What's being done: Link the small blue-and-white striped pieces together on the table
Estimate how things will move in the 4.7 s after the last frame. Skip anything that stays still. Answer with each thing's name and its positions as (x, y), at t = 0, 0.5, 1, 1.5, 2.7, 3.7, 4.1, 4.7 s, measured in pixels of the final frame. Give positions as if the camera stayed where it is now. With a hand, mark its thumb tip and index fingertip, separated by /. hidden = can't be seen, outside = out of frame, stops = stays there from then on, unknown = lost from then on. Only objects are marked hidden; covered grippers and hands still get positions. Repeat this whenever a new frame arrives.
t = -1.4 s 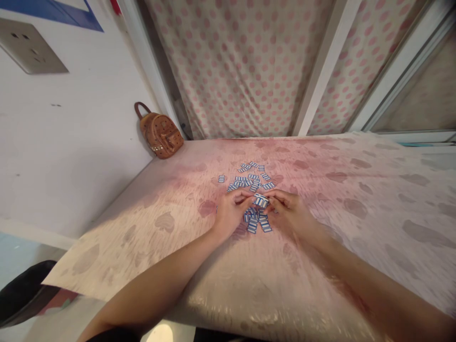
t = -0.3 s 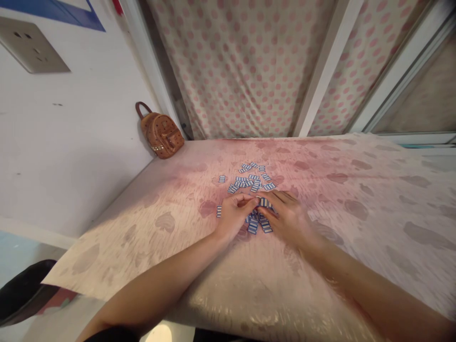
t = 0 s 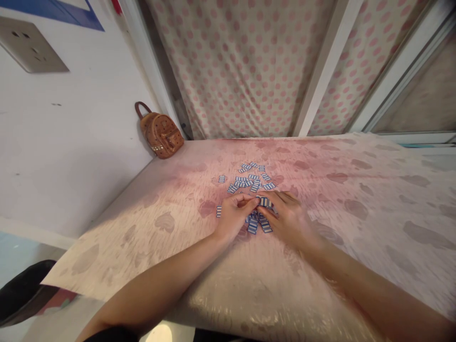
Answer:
stack of blue-and-white striped pieces: (264, 202) (263, 201) (261, 199) (249, 188) (249, 189) (260, 200) (260, 201) (259, 196)
left hand: (261, 200)/(259, 203) (260, 197)/(257, 202) (258, 196)/(258, 199) (245, 186)/(244, 189) (244, 187)/(243, 190) (256, 196)/(256, 199) (258, 198)/(257, 201) (254, 193)/(253, 195)
right hand: (262, 205)/(258, 199) (259, 204)/(262, 200) (269, 200)/(269, 206) (283, 193)/(278, 195) (272, 204)/(270, 203) (267, 200)/(272, 208) (266, 201)/(271, 206) (276, 196)/(269, 191)

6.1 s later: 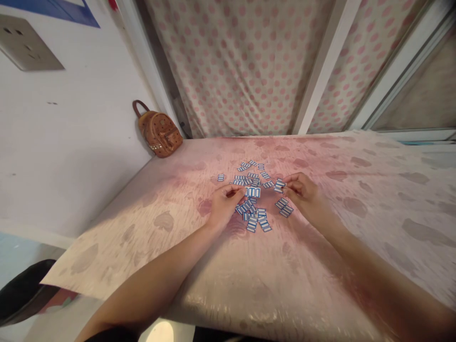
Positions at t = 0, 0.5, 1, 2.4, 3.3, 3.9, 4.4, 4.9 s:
stack of blue-and-white striped pieces: (253, 192) (254, 193) (259, 199) (263, 200) (262, 199) (258, 194) (249, 188) (257, 195)
blue-and-white striped piece: (279, 185) (280, 186) (261, 202) (263, 200) hidden hidden hidden hidden
blue-and-white striped piece: (261, 215) (261, 215) (261, 215) (261, 215) (261, 215) (261, 215) (261, 215) (264, 196)
left hand: (248, 189)/(247, 191) (248, 190)/(247, 191) (254, 195)/(254, 198) (258, 197)/(258, 200) (257, 194)/(257, 197) (253, 191)/(252, 193) (245, 187)/(244, 188) (253, 193)/(253, 194)
right hand: (283, 188)/(282, 183) (281, 188)/(287, 191) (267, 200)/(267, 204) (265, 202)/(263, 195) (267, 196)/(267, 207) (268, 199)/(265, 205) (265, 210)/(266, 214) (268, 199)/(273, 202)

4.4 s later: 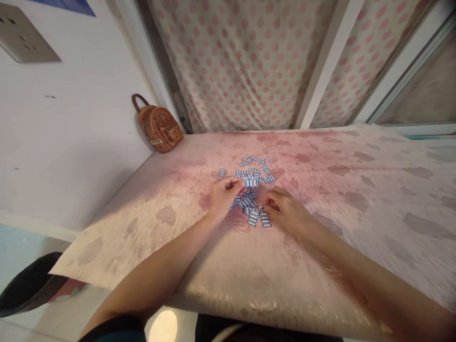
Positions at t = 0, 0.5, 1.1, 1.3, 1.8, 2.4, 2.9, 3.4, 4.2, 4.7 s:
stack of blue-and-white striped pieces: (251, 182) (259, 189) (263, 192) (263, 192) (267, 193) (266, 191) (265, 189) (265, 189) (264, 191) (261, 194)
blue-and-white striped piece: (262, 209) (266, 190) (264, 192) hidden hidden hidden hidden hidden hidden hidden
left hand: (247, 181)/(246, 182) (255, 187)/(255, 188) (260, 191)/(260, 193) (259, 190)/(259, 192) (260, 191)/(261, 195) (259, 188)/(259, 191) (260, 188)/(258, 191) (260, 188)/(258, 190) (260, 187)/(260, 193) (260, 186)/(259, 197)
right hand: (266, 205)/(267, 208) (269, 193)/(274, 196) (268, 194)/(273, 199) (269, 195)/(270, 188) (266, 197)/(258, 189) (272, 181)/(268, 196) (266, 192)/(263, 187) (271, 194)/(262, 184) (271, 193)/(266, 194) (270, 195)/(266, 198)

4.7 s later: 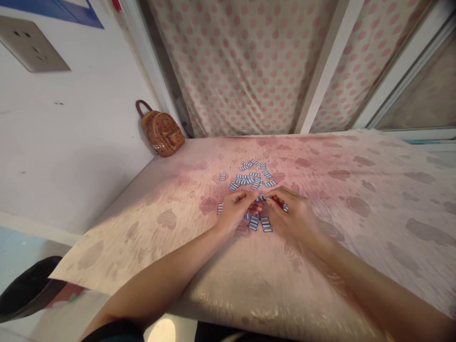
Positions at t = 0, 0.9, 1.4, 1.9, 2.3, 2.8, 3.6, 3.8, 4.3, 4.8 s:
stack of blue-and-white striped pieces: (261, 199) (242, 164) (234, 154) stops
stack of blue-and-white striped pieces: hidden hidden hidden hidden hidden hidden hidden hidden (255, 176) (243, 183)
left hand: (261, 191)/(259, 201) (236, 166)/(236, 169) (231, 152)/(230, 155) unknown
right hand: (271, 200)/(266, 203) (281, 192)/(277, 192) (292, 195)/(285, 197) (291, 196)/(284, 200) (291, 195)/(285, 199) (294, 194)/(288, 199) (292, 193)/(291, 200) (291, 192)/(289, 199) (291, 194)/(288, 199) (260, 202)/(264, 201)

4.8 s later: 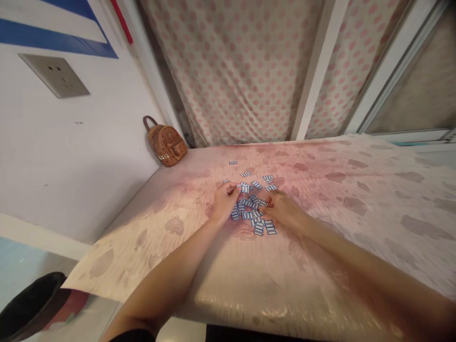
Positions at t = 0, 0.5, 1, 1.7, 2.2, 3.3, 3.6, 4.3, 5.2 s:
stack of blue-and-white striped pieces: (245, 188) (255, 196) (262, 199) (264, 199) (256, 193) (255, 193) (259, 195) (261, 197) (252, 191)
blue-and-white striped piece: (264, 203) (270, 191) (266, 200) (265, 200) hidden hidden hidden hidden hidden
blue-and-white striped piece: (271, 188) (271, 188) (271, 188) (271, 188) (271, 188) (267, 191) (264, 195) (263, 197) hidden
left hand: (241, 188)/(241, 188) (254, 193)/(250, 195) (260, 196)/(261, 197) (262, 197)/(264, 199) (252, 191)/(253, 194) (250, 192)/(251, 194) (254, 194)/(255, 195) (259, 196)/(260, 197) (250, 188)/(248, 192)
right hand: (263, 206)/(267, 205) (273, 196)/(273, 197) (272, 196)/(273, 200) (270, 197)/(271, 199) (284, 191)/(274, 186) (274, 189)/(276, 194) (269, 196)/(272, 199) (267, 196)/(271, 199) (290, 206)/(294, 204)

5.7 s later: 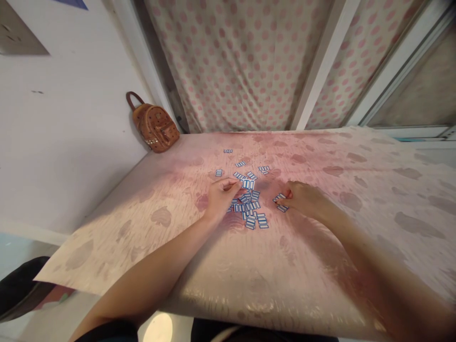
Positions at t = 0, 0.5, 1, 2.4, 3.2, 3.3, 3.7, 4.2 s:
stack of blue-and-white striped pieces: (248, 184) (250, 186) (256, 190) (252, 187) (258, 190) stops
blue-and-white striped piece: (279, 199) (265, 185) (260, 189) hidden hidden hidden hidden hidden
blue-and-white striped piece: (283, 207) (283, 207) hidden (262, 191) (260, 191) hidden hidden hidden
left hand: (245, 181)/(244, 185) (247, 183)/(247, 186) (253, 187)/(252, 190) (247, 185)/(248, 187) (254, 188)/(255, 191) stops
right hand: (280, 201)/(288, 199) (269, 189)/(272, 197) (260, 193)/(268, 199) (266, 189)/(267, 192) (261, 190)/(268, 195) (261, 191)/(267, 195) (261, 192)/(266, 191) (262, 194)/(256, 189)

